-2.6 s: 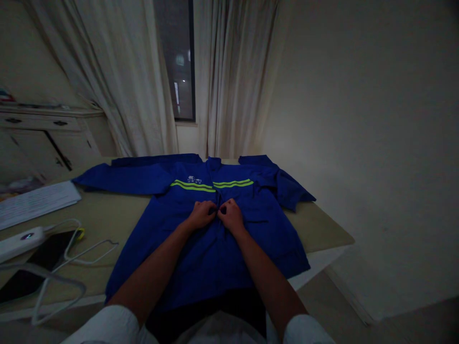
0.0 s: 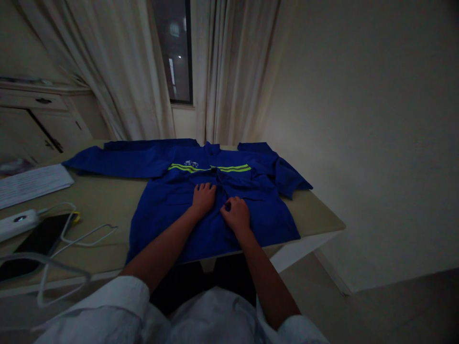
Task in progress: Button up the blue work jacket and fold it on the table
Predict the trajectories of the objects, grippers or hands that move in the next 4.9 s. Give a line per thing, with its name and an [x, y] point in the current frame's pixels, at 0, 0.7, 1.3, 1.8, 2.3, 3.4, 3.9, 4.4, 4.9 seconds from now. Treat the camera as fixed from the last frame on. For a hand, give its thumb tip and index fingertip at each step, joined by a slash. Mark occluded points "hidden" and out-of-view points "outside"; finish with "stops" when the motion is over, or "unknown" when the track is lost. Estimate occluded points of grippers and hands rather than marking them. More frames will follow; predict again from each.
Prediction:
left hand: [211, 190]/[214, 188] [212, 196]/[213, 194] [214, 200]/[214, 200] [215, 198]/[220, 196] [215, 197]/[217, 197] [213, 199]/[215, 199] [213, 197]/[215, 196] [216, 194]/[211, 196] [216, 199]/[214, 200]
right hand: [224, 206]/[224, 205] [218, 194]/[218, 195] [219, 199]/[219, 199] stops

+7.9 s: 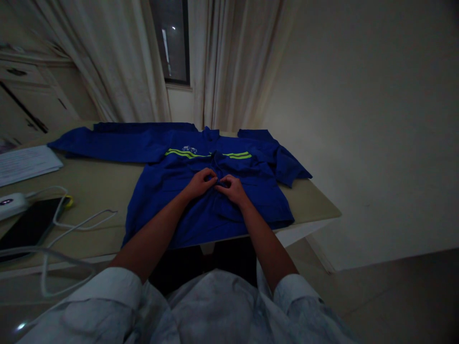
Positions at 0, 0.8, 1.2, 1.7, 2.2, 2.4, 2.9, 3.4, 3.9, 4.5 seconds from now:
left hand: [217, 179]/[215, 180] [214, 198]/[219, 189] [213, 208]/[215, 198] [212, 205]/[215, 205] [215, 198]/[215, 200] [213, 195]/[214, 197] [214, 194]/[214, 195] [216, 184]/[215, 185] stops
right hand: [214, 187]/[220, 184] [272, 171]/[268, 173] [230, 189]/[229, 186] [222, 188]/[221, 188] [218, 196]/[218, 195] [218, 197]/[218, 197] [220, 192]/[218, 196] [217, 186]/[218, 187] stops

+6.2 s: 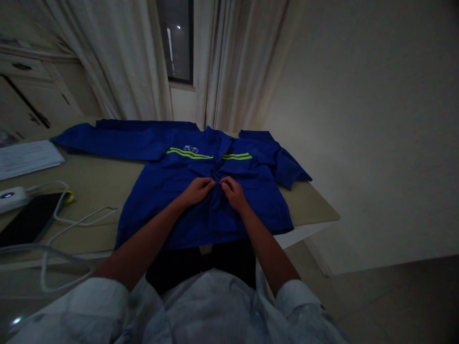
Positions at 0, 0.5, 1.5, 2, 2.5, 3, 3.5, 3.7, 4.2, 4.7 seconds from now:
left hand: [216, 185]/[215, 190] [208, 201]/[209, 189] [210, 180]/[213, 180] [209, 183]/[212, 182] [210, 181]/[212, 181] stops
right hand: [219, 185]/[219, 186] [212, 184]/[215, 179] stops

